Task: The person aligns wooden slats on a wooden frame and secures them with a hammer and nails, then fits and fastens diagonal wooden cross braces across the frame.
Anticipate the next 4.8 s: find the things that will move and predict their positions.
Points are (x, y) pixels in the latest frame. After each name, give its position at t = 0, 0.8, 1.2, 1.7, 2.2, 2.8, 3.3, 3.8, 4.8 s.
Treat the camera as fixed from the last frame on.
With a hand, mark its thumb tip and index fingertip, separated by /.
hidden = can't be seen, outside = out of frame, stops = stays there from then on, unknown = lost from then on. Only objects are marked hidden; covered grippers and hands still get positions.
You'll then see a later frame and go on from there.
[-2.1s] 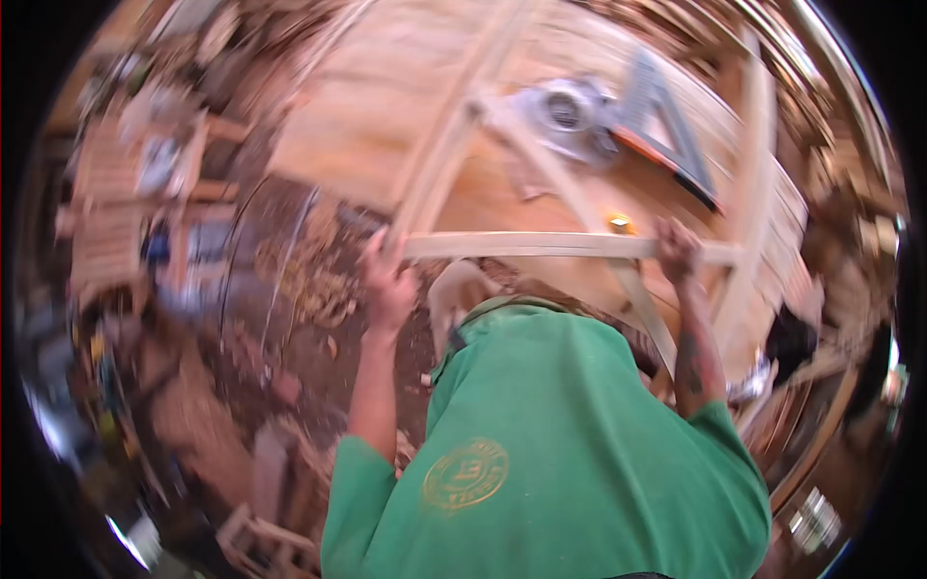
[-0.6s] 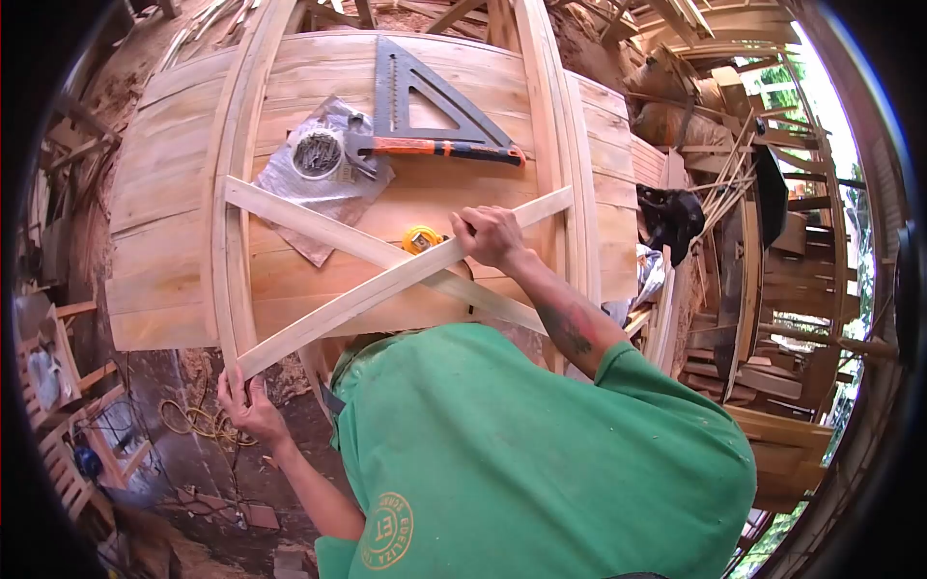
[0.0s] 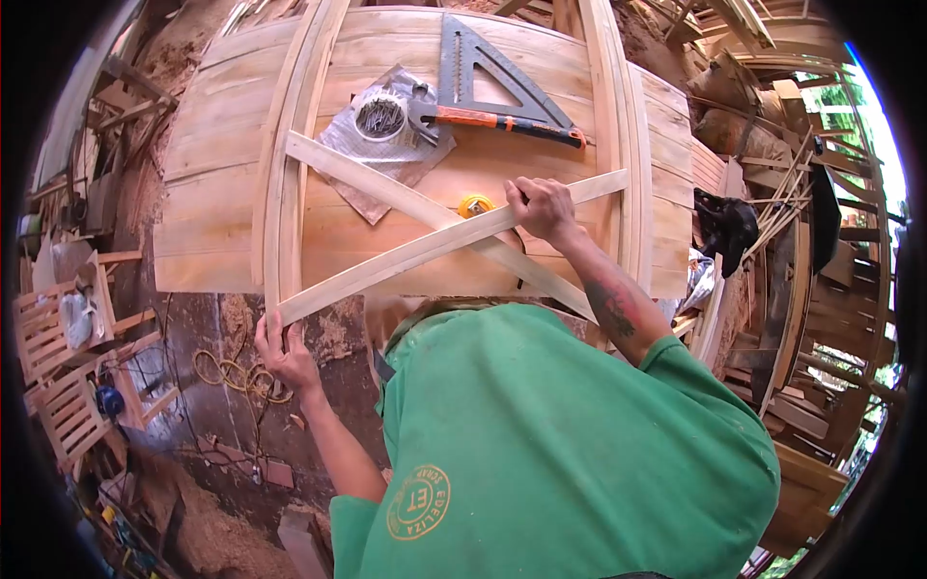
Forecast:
thin pale wooden slat: (456, 236) (473, 231) (502, 195) (278, 221) (445, 230) (443, 253) (424, 255) (404, 260) (414, 259)
left hand: (293, 318)/(276, 306) (297, 321)/(277, 307) (392, 257)/(380, 220) (523, 281)/(506, 222) (315, 318)/(322, 308) (307, 316)/(317, 323) (292, 318)/(305, 315) stops
right hand: (511, 183)/(518, 192) (515, 183)/(519, 191) (534, 124)/(562, 121) (411, 216)/(386, 167) (484, 212)/(489, 205) (488, 224)/(495, 218) (465, 231)/(478, 219) (461, 231)/(471, 218) (467, 236)/(477, 223)

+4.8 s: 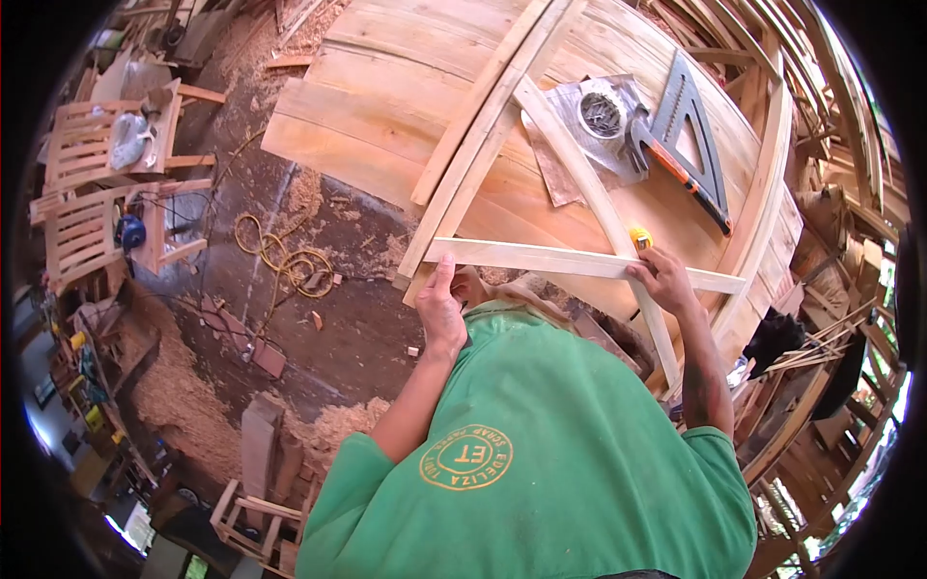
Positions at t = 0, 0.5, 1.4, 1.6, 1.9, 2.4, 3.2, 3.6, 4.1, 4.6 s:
thin pale wooden slat: (587, 263) (619, 271) (639, 253) (636, 241) (630, 241) (606, 256) (585, 251) (585, 252) (575, 253) (575, 253)
left hand: (445, 254)/(457, 256) (448, 253)/(455, 246) (424, 236)/(442, 238) (414, 229)/(433, 230) (409, 229)/(428, 230) (445, 251)/(446, 248) (448, 257)/(461, 273) (450, 255)/(462, 267) stops
right hand: (631, 265)/(639, 258) (631, 272)/(642, 262) (703, 281)/(726, 286) (706, 278)/(727, 279) (703, 275)/(725, 276) (696, 270)/(717, 266) (700, 261)/(716, 274) (701, 263)/(716, 272) (702, 266)/(724, 251) (701, 265)/(725, 252)

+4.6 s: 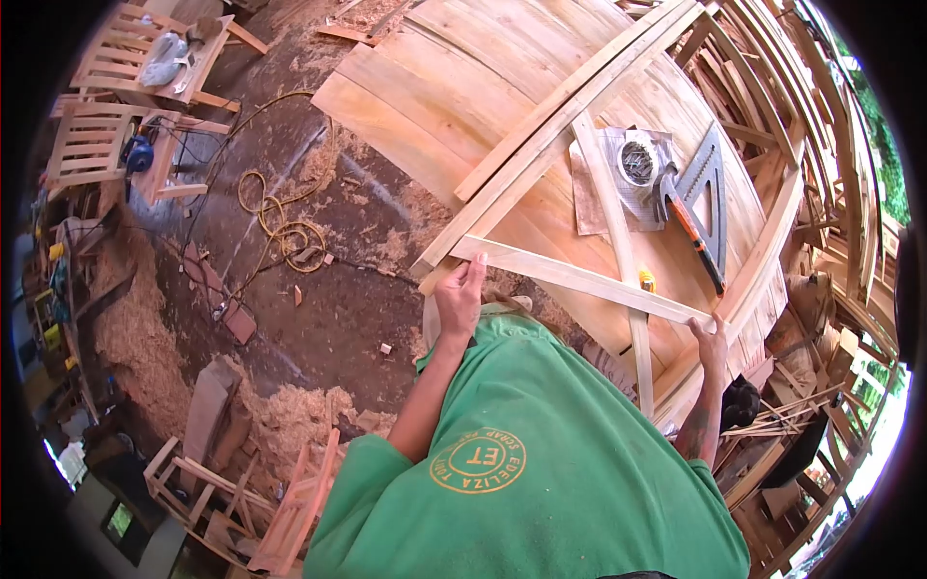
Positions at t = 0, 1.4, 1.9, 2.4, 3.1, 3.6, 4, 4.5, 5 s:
thin pale wooden slat: (587, 281) (619, 273) (622, 277) (621, 273) (623, 287) (604, 285) (595, 279) (599, 280) (590, 283)
left hand: (482, 253)/(487, 267) (445, 223)/(446, 221) (444, 224)/(446, 222) (453, 226)/(451, 226) (439, 226)/(443, 223) (470, 247)/(466, 241) (476, 257)/(484, 260) (480, 256)/(490, 263) (472, 254)/(475, 249)
right hand: (693, 317)/(715, 310) (696, 328)/(717, 322) (697, 327)/(716, 321) (694, 327)/(715, 321) (692, 331)/(715, 320) (692, 329)/(715, 315) (694, 328)/(711, 311) (695, 336)/(711, 321) (686, 332)/(698, 312)

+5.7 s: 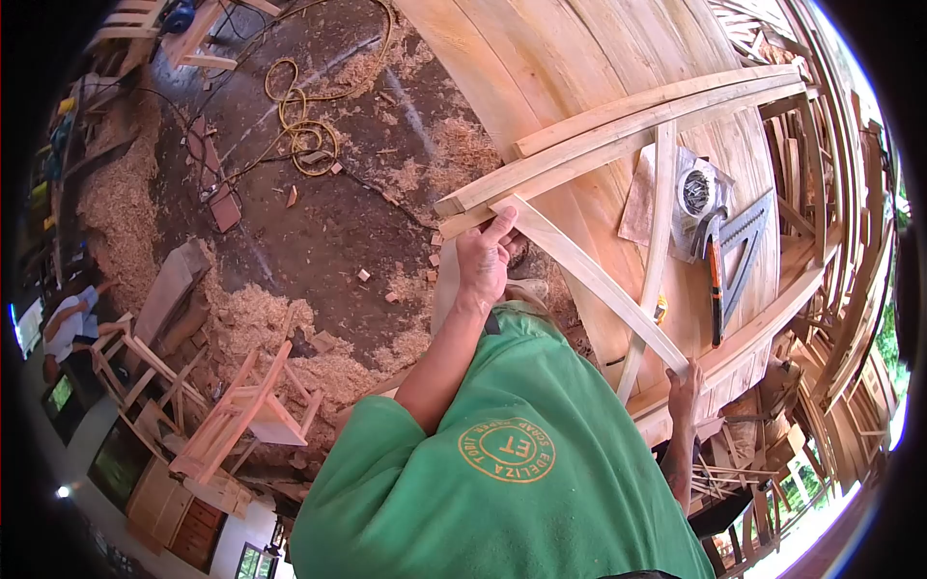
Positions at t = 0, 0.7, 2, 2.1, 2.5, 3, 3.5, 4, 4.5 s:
thin pale wooden slat: (600, 284) (598, 289) (687, 438) (691, 424) (705, 406) stops
thin pale wooden slat: (686, 405) (686, 405) (686, 405) (686, 405) (698, 393) (686, 413) (601, 319) (635, 268) (623, 282)
left hand: (512, 207)/(508, 202) (514, 205)/(510, 195) (673, 385)/(674, 379) (669, 399)/(670, 392) (660, 391)/(661, 383) (609, 340)/(608, 329) (534, 261)/(543, 246) (513, 206)/(531, 217) (511, 220)/(515, 210)
right hand: (672, 369)/(689, 354) (673, 369)/(692, 356) (656, 462)/(651, 467) (662, 449)/(659, 457) (619, 437)/(636, 439) (658, 462)/(646, 457) (671, 411)/(680, 423) (698, 368)/(711, 357) (701, 369)/(718, 353)

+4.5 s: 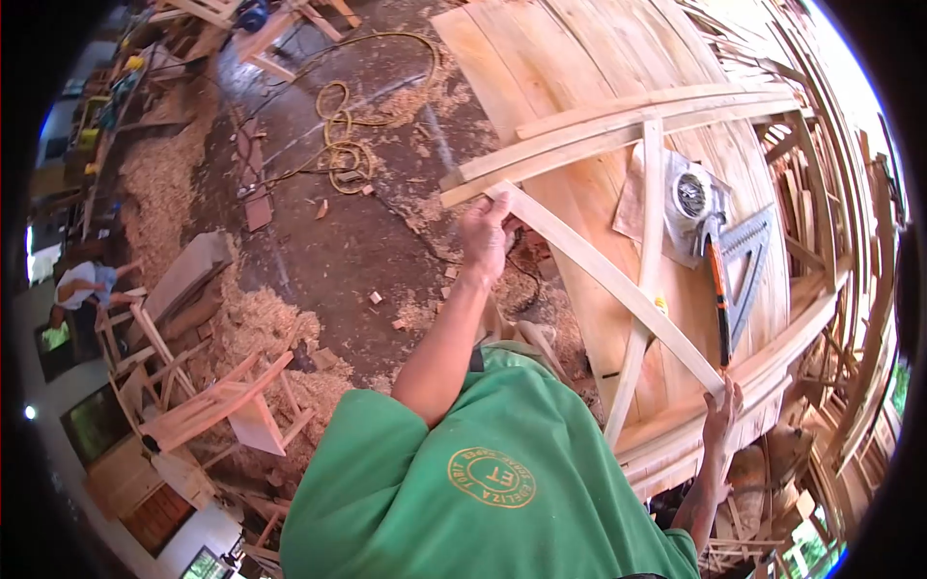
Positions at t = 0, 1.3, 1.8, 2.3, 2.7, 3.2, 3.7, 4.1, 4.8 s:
thin pale wooden slat: (623, 288) (610, 283) (636, 308) (639, 319) (628, 303) (628, 294) (634, 300) (629, 314) (620, 285)
left hand: (506, 191)/(511, 186) (504, 178)/(511, 182) (509, 175)/(517, 181) (484, 150)/(490, 154) (471, 138)/(473, 143) (465, 127)/(468, 137) (487, 144)/(488, 153) (500, 170)/(501, 166) (508, 180)/(517, 180)
right hand: (709, 395)/(727, 374) (695, 407)/(712, 392) (692, 403)/(729, 395) (713, 420)/(712, 419) (711, 405)/(711, 413) (711, 407)/(720, 413) (710, 405)/(727, 404) (696, 403)/(705, 402) (717, 411)/(724, 410)

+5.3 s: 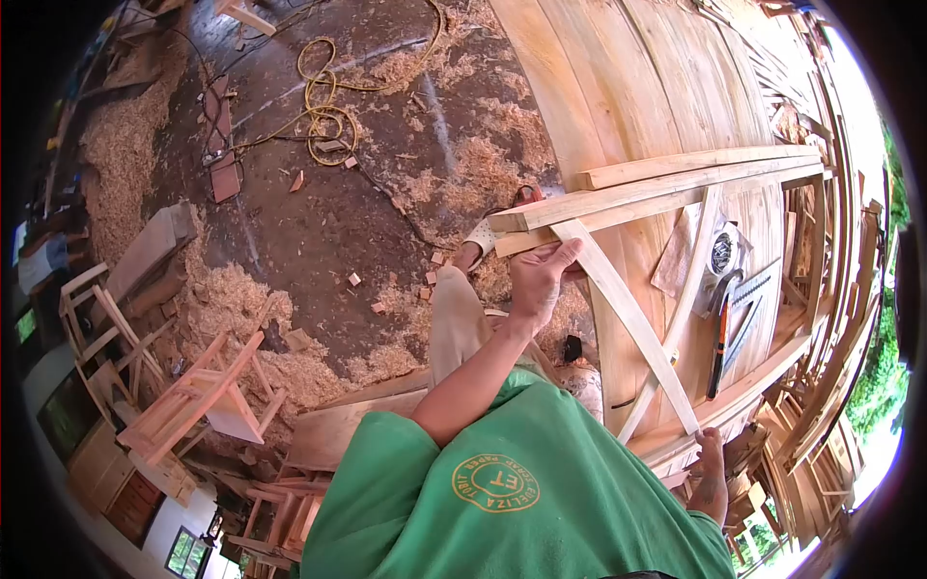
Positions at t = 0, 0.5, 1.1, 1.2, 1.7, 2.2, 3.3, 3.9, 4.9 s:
thin pale wooden slat: (642, 329) (632, 327) (656, 366) (658, 365) (655, 353) (654, 352) (659, 371) (617, 333) (577, 307)
left hand: (576, 240)/(582, 235) (579, 238)/(581, 235) (568, 221)/(559, 218) (562, 210)/(554, 212) (546, 180)/(545, 187) (542, 179)/(540, 185) (571, 220)/(536, 236) (709, 438)/(718, 438) (699, 429)/(704, 427)
right hand: (698, 428)/(702, 429) (694, 428)/(697, 428) (691, 425)/(697, 430) (693, 426)/(700, 429) (694, 429)/(701, 424) (695, 430)/(701, 424) (691, 424)/(706, 429) (684, 422)/(698, 427) (730, 254)/(727, 247)

